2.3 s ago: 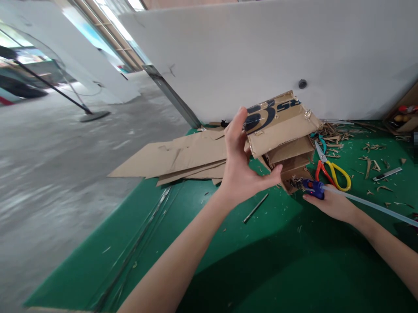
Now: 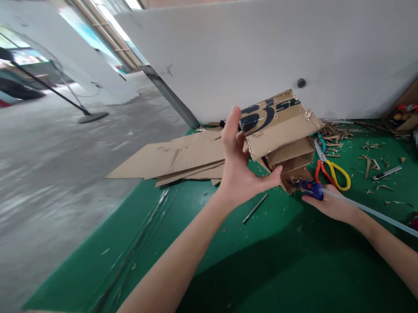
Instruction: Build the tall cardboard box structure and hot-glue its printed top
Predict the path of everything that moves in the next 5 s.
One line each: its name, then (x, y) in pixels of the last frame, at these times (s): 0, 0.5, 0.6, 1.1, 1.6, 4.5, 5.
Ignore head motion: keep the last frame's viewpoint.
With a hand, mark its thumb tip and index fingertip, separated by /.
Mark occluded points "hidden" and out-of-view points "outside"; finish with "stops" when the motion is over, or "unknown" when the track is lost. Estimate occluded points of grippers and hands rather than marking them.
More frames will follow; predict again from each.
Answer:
blue hot glue gun: (310, 189) (315, 185) (315, 185) (314, 186) (315, 186) (340, 172) (340, 172)
left hand: (292, 181)/(240, 112) (289, 173)/(240, 111) (290, 173)/(242, 109) (292, 181)/(246, 110) (289, 172)/(242, 109) (284, 165)/(236, 112) (284, 165)/(236, 112)

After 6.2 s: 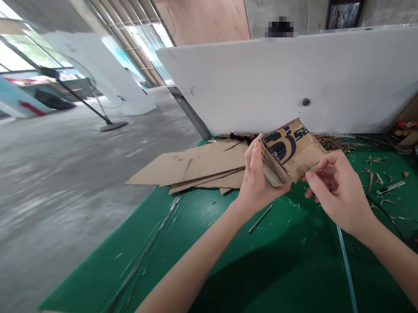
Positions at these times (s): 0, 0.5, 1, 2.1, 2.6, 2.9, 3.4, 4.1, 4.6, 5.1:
tall cardboard box with printed top: (291, 155) (292, 155) (294, 154) (270, 146) (269, 145) (268, 148) (269, 148) (246, 138) (251, 143) (261, 149)
thin black cord: hidden hidden hidden (286, 135) (292, 146) (294, 149) (300, 153) (314, 119) (328, 140) (333, 143)
left hand: (293, 182)/(256, 144) (295, 181)/(257, 144) (297, 181)/(265, 147) (260, 153)/(213, 118) (258, 155)/(211, 115) (260, 159)/(215, 115) (262, 161)/(217, 112) (238, 138)/(184, 115) (240, 141)/(194, 116) (253, 149)/(210, 114)
right hand: (305, 173)/(317, 172) (302, 168)/(323, 167) (303, 169)/(325, 170) (315, 167)/(315, 163) (313, 166)/(312, 164) (305, 171)/(304, 165) (318, 168)/(319, 169) (390, 136)/(388, 130) (380, 135)/(372, 138) (352, 136)/(349, 145)

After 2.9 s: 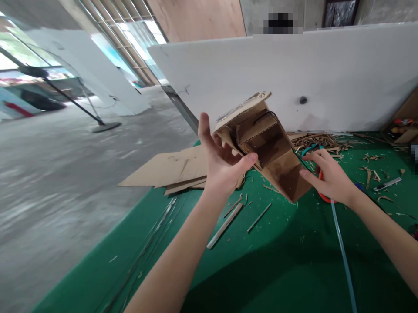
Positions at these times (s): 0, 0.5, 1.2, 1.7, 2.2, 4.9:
tall cardboard box with printed top: (265, 146) (265, 147) (240, 137) (246, 142) (256, 148) (265, 169)
thin black cord: (291, 147) (297, 151) (311, 117) (326, 138) (330, 141) hidden
left hand: (256, 158)/(209, 113) (258, 160)/(210, 110) (234, 137)/(177, 114) (236, 139)/(188, 115) (249, 148)/(205, 113) (251, 148)/(227, 123)
right hand: (302, 169)/(301, 163) (315, 166)/(316, 167) (387, 133)/(384, 127) (376, 132)/(368, 135) (348, 133)/(346, 142) unknown

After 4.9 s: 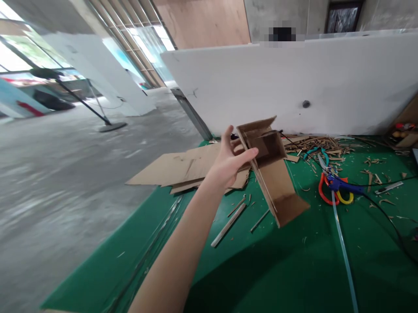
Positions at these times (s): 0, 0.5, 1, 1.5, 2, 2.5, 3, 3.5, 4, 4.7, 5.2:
tall cardboard box with printed top: (272, 170) (279, 212) (289, 218) stops
blue hot glue gun: (338, 184) (338, 184) (338, 184) (338, 184) (338, 184) (338, 184) (338, 184) (340, 183) (339, 182) (343, 197) (342, 196)
thin black cord: hidden (366, 188) (330, 188) (332, 177) (320, 172) (318, 175) (314, 165) (312, 184) (309, 192) (307, 197) (308, 197)
left hand: (258, 149)/(235, 125) (275, 167)/(270, 152) (286, 173)/(280, 165) (274, 157)/(273, 158) (321, 184)/(322, 168) (315, 168)/(310, 174) (319, 175)/(312, 172) (309, 167)/(300, 167) (309, 175)/(307, 179) stops

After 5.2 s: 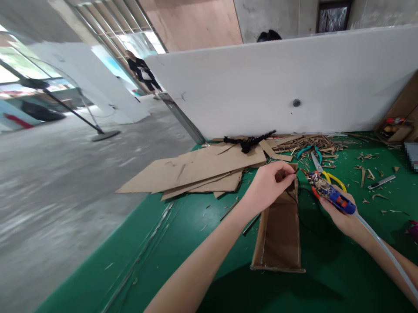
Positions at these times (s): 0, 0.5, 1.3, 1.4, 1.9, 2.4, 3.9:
blue hot glue gun: (332, 194) (331, 193) (331, 193) (329, 192) (329, 193) (328, 193) (337, 185)
thin black cord: (295, 197) (295, 196) (295, 196) (294, 196) (296, 195) (296, 195) (305, 213)
left hand: (294, 176)/(294, 179) (293, 175)/(295, 178) (293, 174)/(294, 177) (292, 174)/(294, 177) (293, 175)/(293, 178) (293, 176)/(293, 179) (305, 172)/(298, 177)
right hand: (319, 197)/(319, 199) (319, 197)/(318, 196) (319, 197)/(319, 195) (318, 197)/(319, 195) (318, 198)/(318, 196) (318, 199)/(319, 197) (328, 181)/(322, 174)

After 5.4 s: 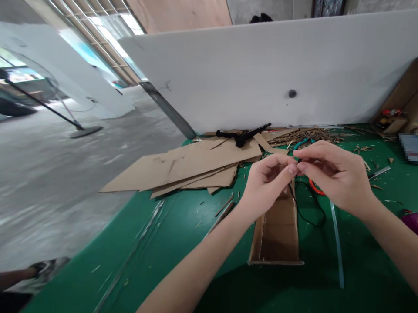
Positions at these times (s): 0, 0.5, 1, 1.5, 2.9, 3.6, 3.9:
left hand: (303, 165)/(297, 173) (302, 164)/(297, 171) (311, 168)/(298, 178) (297, 162)/(293, 153) (308, 180)/(305, 172) (306, 171)/(297, 180) (307, 175)/(300, 182)
right hand: (300, 165)/(289, 162) (298, 165)/(295, 167) (298, 168)/(304, 179) (307, 160)/(294, 164) (296, 174)/(313, 177) (302, 168)/(290, 158) (300, 167)/(294, 170)

